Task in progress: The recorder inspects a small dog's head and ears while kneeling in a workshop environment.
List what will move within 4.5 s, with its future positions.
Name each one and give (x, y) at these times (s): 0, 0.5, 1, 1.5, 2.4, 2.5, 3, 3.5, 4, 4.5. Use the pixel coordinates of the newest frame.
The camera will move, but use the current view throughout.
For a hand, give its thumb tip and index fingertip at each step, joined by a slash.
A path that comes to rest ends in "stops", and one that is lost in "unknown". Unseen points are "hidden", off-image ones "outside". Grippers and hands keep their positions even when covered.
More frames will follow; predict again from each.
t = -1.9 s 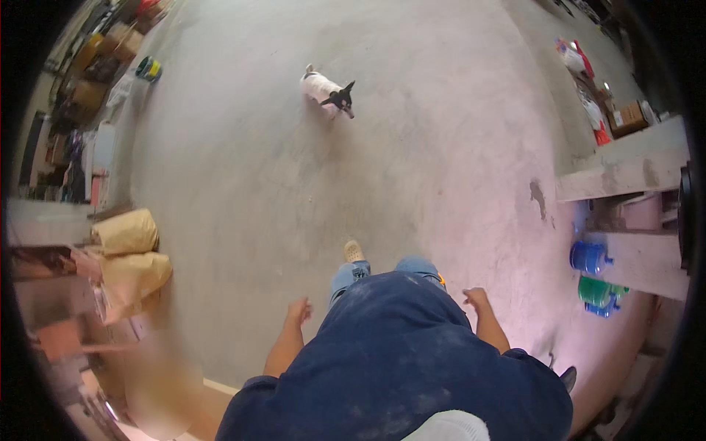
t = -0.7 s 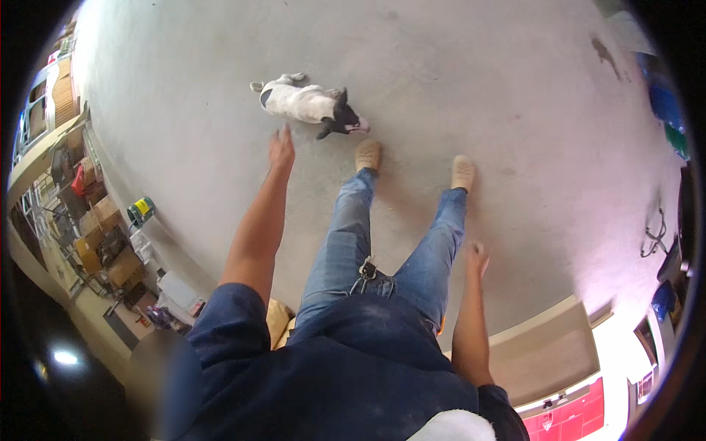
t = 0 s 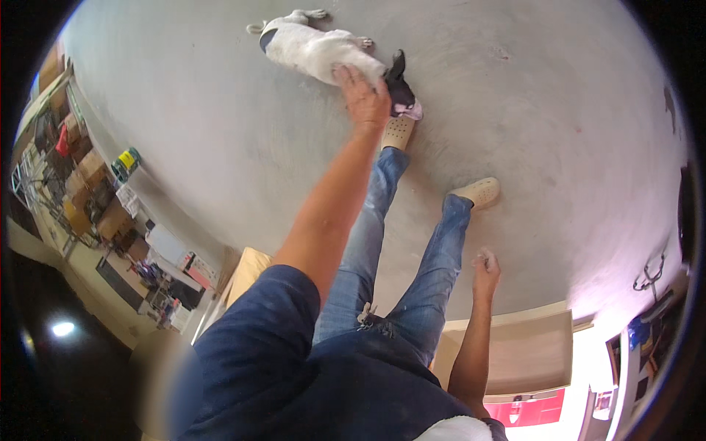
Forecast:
small white dog with black head: (334, 60) (347, 65) (350, 67) (365, 66) (353, 69) (354, 69) (357, 73) stops
left hand: (379, 79)/(347, 65) (409, 92)/(380, 76) (395, 96)/(383, 83) (376, 75)/(375, 82) (356, 77)/(364, 71) (355, 76)/(364, 71) (356, 79)/(366, 73) (362, 68)/(372, 72) (353, 74)/(368, 70) (355, 75)/(365, 72)
right hand: (481, 256)/(483, 250) (489, 245)/(494, 242) (381, 69)/(400, 60) (386, 72)/(397, 70) (363, 70)/(372, 69) (366, 69)/(375, 70) (367, 69)/(376, 66) (375, 72)/(380, 72) stops

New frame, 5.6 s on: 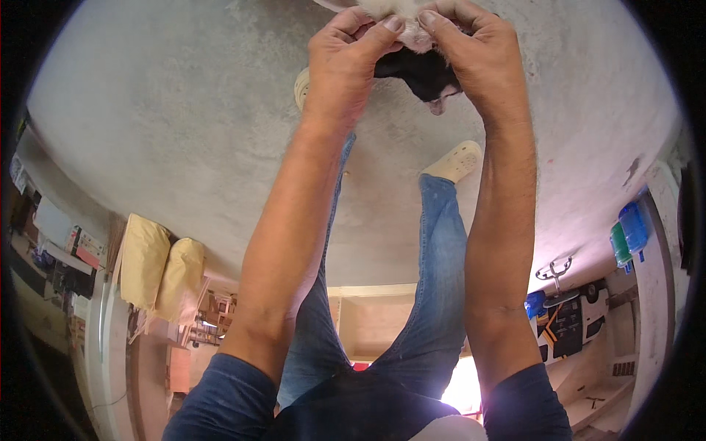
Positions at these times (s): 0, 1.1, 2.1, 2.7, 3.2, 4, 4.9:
small white dog with black head: (411, 29) (411, 29) (406, 29) outside outside outside outside
left hand: (396, 20)/(396, 12) (398, 21)/(397, 10) (398, 24)/(398, 15) (409, 26)/(400, 20) outside outside outside
right hand: (428, 15)/(422, 22) (429, 25)/(427, 36) (429, 30)/(429, 22) (425, 34)/(435, 30) (479, 9)/(470, 4) (449, 0)/outside (440, 6)/outside

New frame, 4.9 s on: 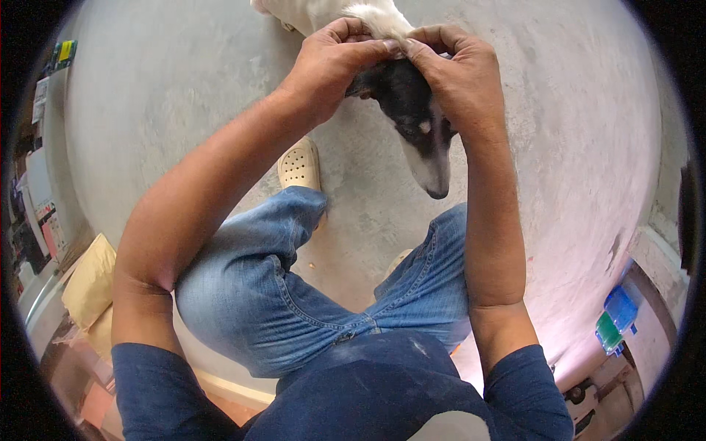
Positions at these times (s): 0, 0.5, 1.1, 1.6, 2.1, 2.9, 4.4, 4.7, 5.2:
small white dog with black head: (390, 40) (402, 41) (407, 38) (407, 28) (396, 23) (398, 26) (402, 23) (400, 21) (394, 25)
left hand: (389, 42)/(388, 35) (395, 44)/(392, 29) (400, 29)/(398, 16) (400, 26)/(390, 14) (395, 10)/(385, 1) (393, 14)/(386, 6) (391, 14)/(380, 3) (386, 15)/(378, 6) (391, 9)/(382, 2)
right hand: (415, 46)/(415, 43) (427, 47)/(424, 36) (438, 27)/(431, 31) (434, 34)/(431, 18) (422, 33)/(420, 22) (421, 39)/(417, 30) (447, 18)/(446, 16) (434, 17)/(429, 0) (417, 13)/(419, 6)

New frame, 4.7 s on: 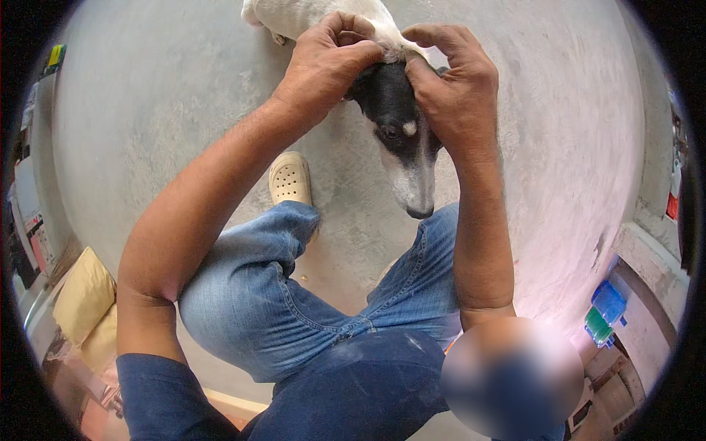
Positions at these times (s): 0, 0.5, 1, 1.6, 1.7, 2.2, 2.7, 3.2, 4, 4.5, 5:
small white dog with black head: (392, 53) (387, 57) (391, 59) (394, 55) (392, 54) (394, 56) (397, 58) (387, 80) (380, 66) (384, 56) (384, 65)
left hand: (379, 47)/(371, 36) (384, 43)/(376, 33) (392, 42)/(385, 29) (391, 51)/(389, 40) (391, 51)/(389, 42) (400, 46)/(392, 36) (398, 57)/(391, 46) (376, 46)/(362, 50) (343, 30)/(341, 17) (368, 42)/(366, 28) (382, 53)/(378, 35)
right hand: (422, 51)/(418, 35) (408, 47)/(409, 39) (414, 53)/(418, 44) (420, 55)/(423, 47) (424, 55)/(423, 42) (418, 46)/(424, 38) (452, 35)/(457, 29) (501, 136)/(499, 133) (500, 124)/(501, 127) (408, 50)/(409, 40) (399, 54)/(405, 52)

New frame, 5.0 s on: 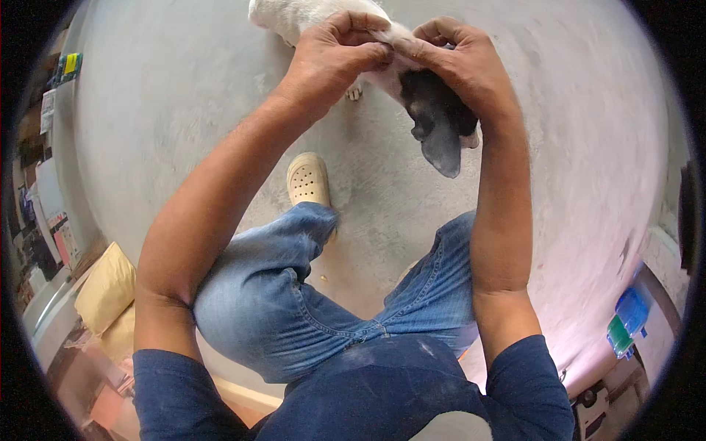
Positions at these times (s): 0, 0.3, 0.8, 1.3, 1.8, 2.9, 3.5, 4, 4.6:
small white dog with black head: (392, 60) (390, 64) (389, 67) (391, 72) (390, 72) (400, 71) (394, 70) (384, 65) (382, 68)
left hand: (387, 47)/(383, 28) (377, 51)/(374, 33) (376, 52)/(380, 38) (403, 45)/(399, 29) (386, 43)/(389, 42) (399, 41)/(401, 42) (393, 31)/(397, 45) (390, 29)/(393, 42) (388, 36)/(391, 46)
right hand: (405, 47)/(414, 45) (412, 62)/(409, 50) (425, 65)/(410, 57) (410, 50)/(409, 52) (417, 52)/(408, 56) (415, 44)/(423, 47) (428, 44)/(430, 37) (421, 52)/(411, 38) (417, 52)/(412, 43)

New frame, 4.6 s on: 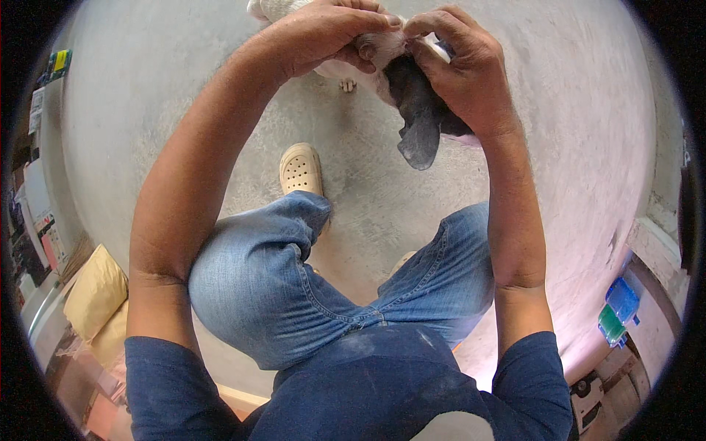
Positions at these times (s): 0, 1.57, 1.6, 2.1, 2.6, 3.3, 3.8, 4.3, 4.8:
small white dog with black head: (386, 53) (385, 61) (384, 61) (387, 59) (385, 58) (355, 52) (303, 80) (299, 82) (310, 79)
left hand: (392, 23)/(393, 34) (391, 11)/(394, 15) (390, 11)/(394, 14) (386, 13)/(387, 13) (390, 14)/(389, 14) (337, 53)/(330, 44) (300, 57)/(280, 54) (277, 27)/(299, 43) (301, 27)/(322, 46)
right hand: (422, 38)/(418, 30) (409, 37)/(420, 21) (408, 39)/(418, 23) (433, 27)/(422, 23) (424, 35)/(414, 28) (384, 56)/(394, 54) (315, 95)/(318, 98) (314, 78)/(321, 65) (324, 70)/(328, 63)

